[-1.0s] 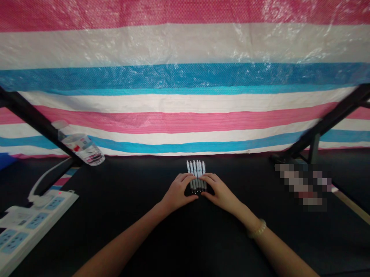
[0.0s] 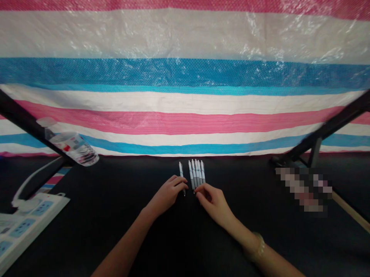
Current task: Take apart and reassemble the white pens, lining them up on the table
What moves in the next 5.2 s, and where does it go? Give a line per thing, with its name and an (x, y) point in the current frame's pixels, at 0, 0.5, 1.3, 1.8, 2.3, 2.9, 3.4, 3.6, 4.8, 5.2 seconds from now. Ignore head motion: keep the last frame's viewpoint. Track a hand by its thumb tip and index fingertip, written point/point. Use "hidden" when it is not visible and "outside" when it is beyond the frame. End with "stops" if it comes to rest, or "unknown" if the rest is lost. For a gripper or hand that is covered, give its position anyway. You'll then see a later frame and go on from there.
white pen with grey grip: (182, 178) (188, 179) (187, 190) (187, 192) (187, 193) (186, 193) (185, 193) (184, 191) (186, 195) (186, 195)
left hand: (180, 187)/(189, 190) (189, 196)/(198, 193) (189, 183)/(190, 180) (188, 181)/(188, 179) (187, 182)/(187, 180) (187, 182)/(187, 179) (187, 181)/(187, 179) (183, 178)/(183, 176) (185, 182)/(183, 181) (186, 184)/(184, 184)
right hand: (196, 194)/(195, 195) (190, 199)/(190, 209) (189, 207)/(189, 219) (191, 203)/(186, 211) (190, 204)/(185, 211) (190, 206)/(184, 210) (188, 212)/(186, 216) (188, 217)/(187, 217) (188, 214)/(190, 214) (189, 209)/(191, 214)

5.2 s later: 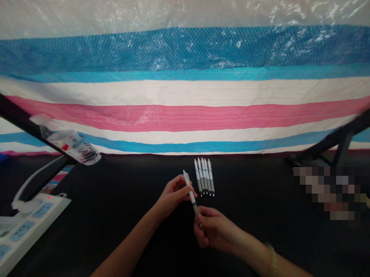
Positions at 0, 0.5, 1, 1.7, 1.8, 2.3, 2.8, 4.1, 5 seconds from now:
white pen with grey grip: (193, 199) (192, 198) (192, 196) (191, 196) (192, 195) (191, 195) (191, 198) (188, 195) (195, 187)
left hand: (193, 187)/(190, 186) (191, 184)/(189, 184) (191, 184)/(188, 184) (191, 184)/(188, 182) (191, 183)/(189, 182) (190, 183)/(190, 180) (192, 185)/(185, 168) (190, 182)/(183, 167) (190, 189)/(199, 187)
right hand: (197, 216)/(199, 220) (196, 216)/(196, 218) (197, 210)/(193, 221) (199, 207)/(197, 221) (200, 205)/(199, 223) (199, 210)/(192, 223) (205, 217)/(196, 220) (209, 218)/(199, 223) (199, 209)/(194, 212)

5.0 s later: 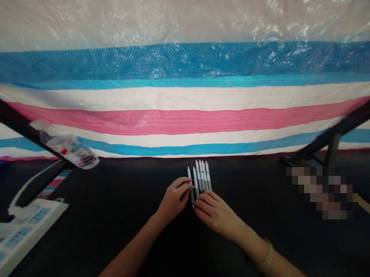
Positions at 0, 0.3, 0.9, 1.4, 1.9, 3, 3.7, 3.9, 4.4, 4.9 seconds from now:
white pen with grey grip: (196, 185) (214, 193) (188, 197) (185, 197) (185, 197) (191, 202) (191, 206) stops
white pen with grey grip: (205, 178) (205, 178) (205, 178) (209, 178) (213, 177) stops
white pen with grey grip: (209, 178) (209, 178) (209, 178) (213, 179) (217, 177) stops
left hand: (188, 191)/(197, 189) (190, 188)/(192, 179) (182, 180)/(184, 181) (182, 179)/(183, 180) (182, 180)/(183, 180) (187, 183)/(187, 184) (191, 186)/(191, 188) stops
right hand: (197, 210)/(192, 213) (226, 199)/(225, 198) (202, 217)/(202, 219) (207, 196)/(200, 185) (212, 195)/(205, 184) (197, 214)/(183, 227) (196, 219)/(188, 235) (198, 226)/(189, 232) (198, 227)/(192, 231) (197, 231)/(193, 230)

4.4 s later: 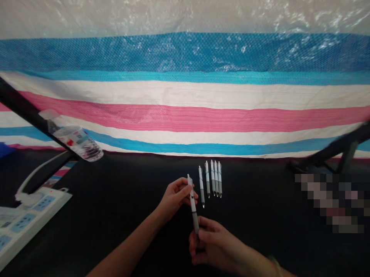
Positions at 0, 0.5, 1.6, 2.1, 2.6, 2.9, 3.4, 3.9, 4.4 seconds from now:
white pen with grey grip: (194, 206) (193, 206) (195, 207) (195, 207) (193, 203) (185, 193) (193, 206) (196, 210) (194, 207)
left hand: (193, 185)/(192, 188) (193, 186)/(192, 187) (195, 188)/(193, 190) (195, 187)/(193, 190) (190, 182)/(188, 184) (181, 175)/(180, 177) (191, 186)/(187, 187) (197, 193)/(194, 194) (193, 188)/(190, 189)
right hand: (199, 229)/(193, 231) (198, 232)/(194, 231) (196, 238)/(198, 236) (201, 227)/(195, 238) (200, 239)/(199, 235) (198, 247)/(200, 240) (199, 239)/(200, 237) (200, 229)/(199, 238) (200, 224)/(195, 237)

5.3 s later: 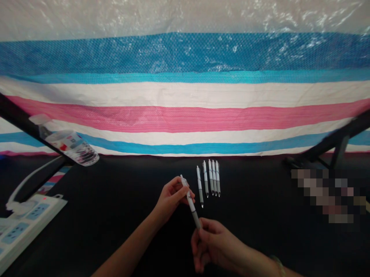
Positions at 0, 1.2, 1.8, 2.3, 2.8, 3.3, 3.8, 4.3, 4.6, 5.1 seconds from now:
white pen with grey grip: (192, 205) (190, 206) (186, 199) (185, 191) (198, 187) (194, 185) stops
white pen with grey grip: (206, 178) (206, 178) (206, 178) (206, 178) (206, 178) (206, 179) (207, 184) (208, 188) (229, 194) (203, 203)
left hand: (190, 187)/(188, 188) (191, 186)/(187, 176) (184, 180)/(179, 171) (184, 177)/(178, 166) (202, 207)/(206, 187) (202, 210)/(205, 201) (201, 209)/(204, 201) (201, 209)/(204, 200) (196, 199)/(198, 185) (191, 190)/(186, 198)
right hand: (199, 228)/(196, 236) (205, 246)/(187, 230) (205, 252)/(187, 236) (206, 253)/(194, 246) (208, 228)/(203, 234) (209, 200)/(201, 195) (207, 207)/(203, 206) (209, 208)/(201, 204) (244, 193)/(249, 195) (216, 205)/(208, 215)

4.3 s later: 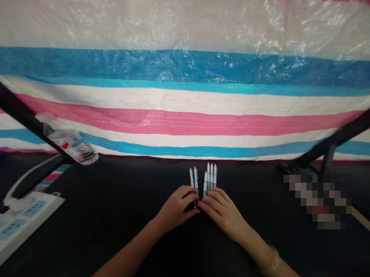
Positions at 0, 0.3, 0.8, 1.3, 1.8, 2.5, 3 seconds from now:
white pen with grey grip: (205, 189) (224, 195) (199, 202) (198, 206) (194, 202) stops
left hand: (198, 210)/(200, 201) (193, 199)/(195, 186) (188, 190)/(183, 198) (187, 188)/(181, 199) (187, 187)/(188, 187) (186, 186)/(188, 184) (185, 185)/(187, 184)
right hand: (206, 209)/(198, 204) (238, 194)/(243, 196) (212, 205)/(204, 215) (209, 220)/(203, 210) (197, 221)/(199, 223) (199, 219)/(195, 227) (198, 223)/(197, 224)

